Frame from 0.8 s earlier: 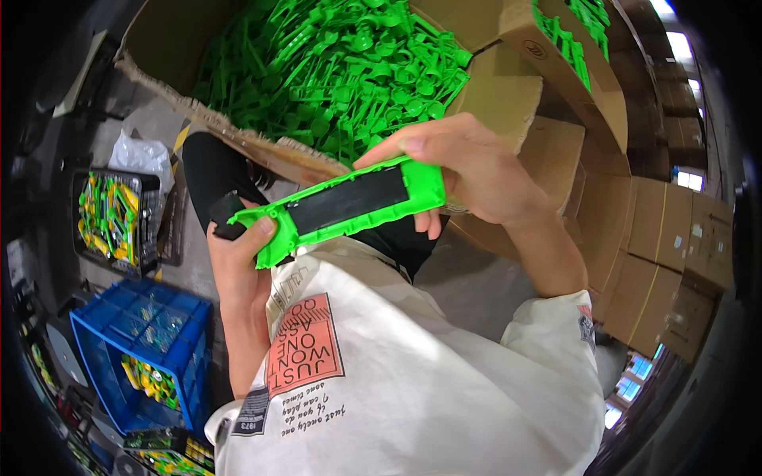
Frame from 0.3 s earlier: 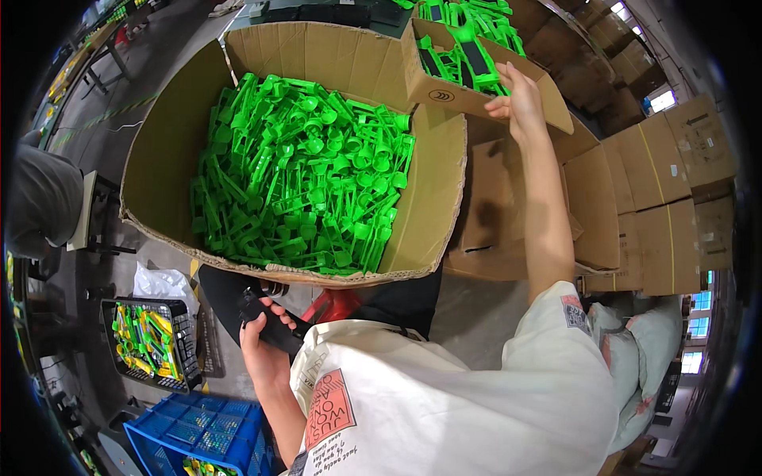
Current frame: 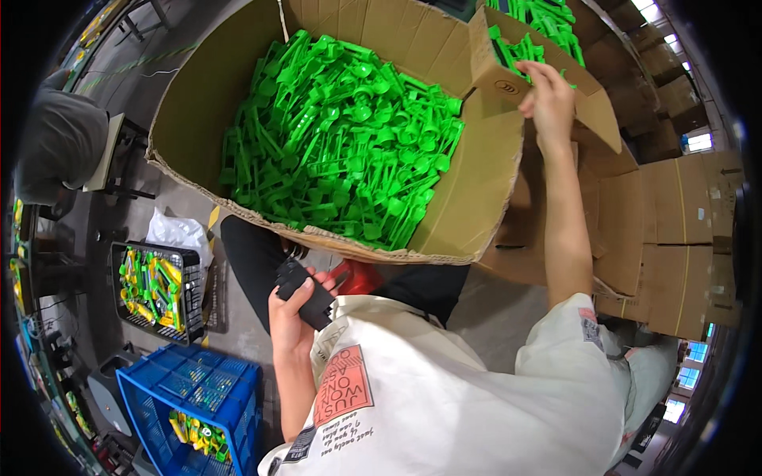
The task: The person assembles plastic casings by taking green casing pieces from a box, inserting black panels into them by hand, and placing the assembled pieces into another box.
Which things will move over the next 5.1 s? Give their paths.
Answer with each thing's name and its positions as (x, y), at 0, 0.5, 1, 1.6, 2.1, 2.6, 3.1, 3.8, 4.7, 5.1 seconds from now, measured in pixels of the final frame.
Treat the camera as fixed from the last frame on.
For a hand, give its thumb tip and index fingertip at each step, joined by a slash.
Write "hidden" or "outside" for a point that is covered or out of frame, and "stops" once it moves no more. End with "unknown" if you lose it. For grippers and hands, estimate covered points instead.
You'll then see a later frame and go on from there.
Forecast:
stack of black panels: (305, 294) (299, 298) (287, 291) (281, 290) (279, 323) (300, 340) (299, 344) (307, 350) stops
green casing with open slot: hidden hidden hidden (319, 215) (413, 296) (410, 325) (416, 330) (424, 327) (438, 323) (438, 326)
single black panel: hidden hidden hidden (310, 279) (331, 298) (327, 299) (330, 301) (342, 306) (349, 301) (348, 300)
left hand: (310, 282)/(310, 271) (299, 282)/(303, 281) (284, 279)/(291, 275) (303, 270)/(297, 274) (304, 291)/(280, 283) (311, 301)/(293, 291) (314, 297)/(288, 299) (322, 304)/(296, 311) (329, 304)/(303, 307) (320, 308)/(302, 307)
right hand: (527, 68)/(516, 65) (339, 169)/(338, 168) (331, 157)/(332, 156) (333, 297)/(329, 203) (366, 304)/(364, 255) (365, 307)/(365, 297) (372, 318)/(364, 313) (376, 323)/(363, 284) (391, 324)/(369, 295) (385, 328)/(366, 295)

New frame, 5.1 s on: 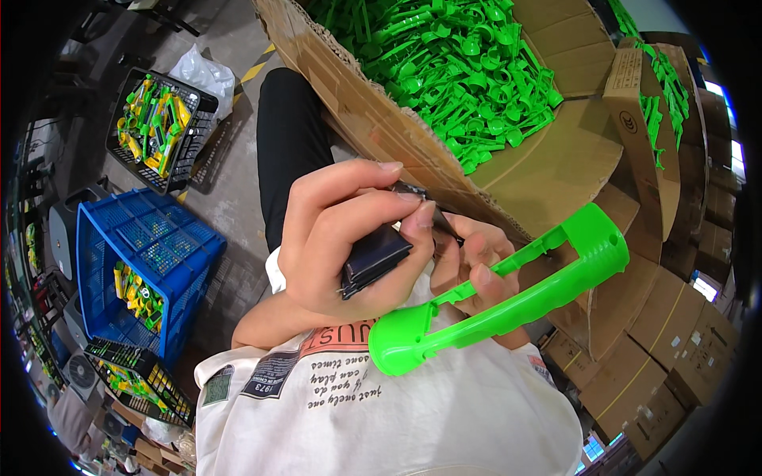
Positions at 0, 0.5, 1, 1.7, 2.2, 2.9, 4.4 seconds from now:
stack of black panels: (374, 257) (378, 256) (378, 259) (367, 242) (372, 235) (335, 238) (333, 250)
green casing with open slot: (500, 293) (502, 289) (503, 285) (488, 292) (496, 283) (505, 235) (508, 200)
single black panel: (433, 214) (431, 219) (433, 222) (427, 210) (430, 212) (434, 180) (415, 186)
left hand: (409, 206)/(399, 194) (409, 210)/(400, 199) (416, 216)/(406, 203) (395, 203)/(390, 188) (391, 198)/(391, 183) (385, 195)/(374, 181) (397, 272)/(380, 195)
right hand: (442, 267)/(435, 218) (455, 246)/(431, 252) (453, 229)/(428, 250) (438, 267)/(422, 222) (452, 259)/(422, 220) (450, 212)/(486, 188) (429, 225)/(458, 167)

